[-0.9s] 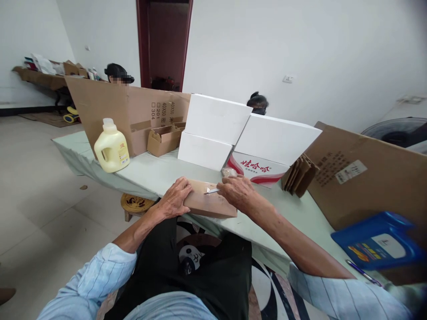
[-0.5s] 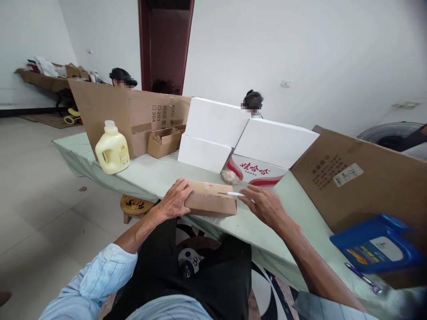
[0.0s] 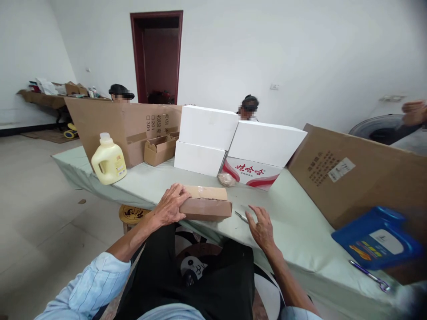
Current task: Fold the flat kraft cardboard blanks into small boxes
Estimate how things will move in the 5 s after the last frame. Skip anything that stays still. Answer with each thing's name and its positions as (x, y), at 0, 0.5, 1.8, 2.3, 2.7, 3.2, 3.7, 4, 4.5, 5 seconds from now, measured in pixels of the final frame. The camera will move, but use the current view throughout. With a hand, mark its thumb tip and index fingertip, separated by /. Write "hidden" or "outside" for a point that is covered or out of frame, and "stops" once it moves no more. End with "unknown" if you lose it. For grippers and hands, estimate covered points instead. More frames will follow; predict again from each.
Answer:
white utility knife: (246, 220) (261, 229) stops
left hand: (184, 214)/(190, 200) (189, 203)/(193, 195) (199, 197)/(202, 196) (202, 198)/(203, 200) (201, 197)/(202, 200) (202, 196)/(201, 201) (203, 202)/(202, 207) (202, 193)/(199, 195) stops
right hand: (248, 212)/(246, 206) (211, 207)/(213, 207) (212, 202)/(213, 208) (212, 199)/(211, 206) (212, 198)/(210, 202) (212, 197)/(210, 201) (212, 197)/(210, 201) (212, 199)/(210, 204) (214, 208)/(213, 213) (214, 210)/(212, 214)

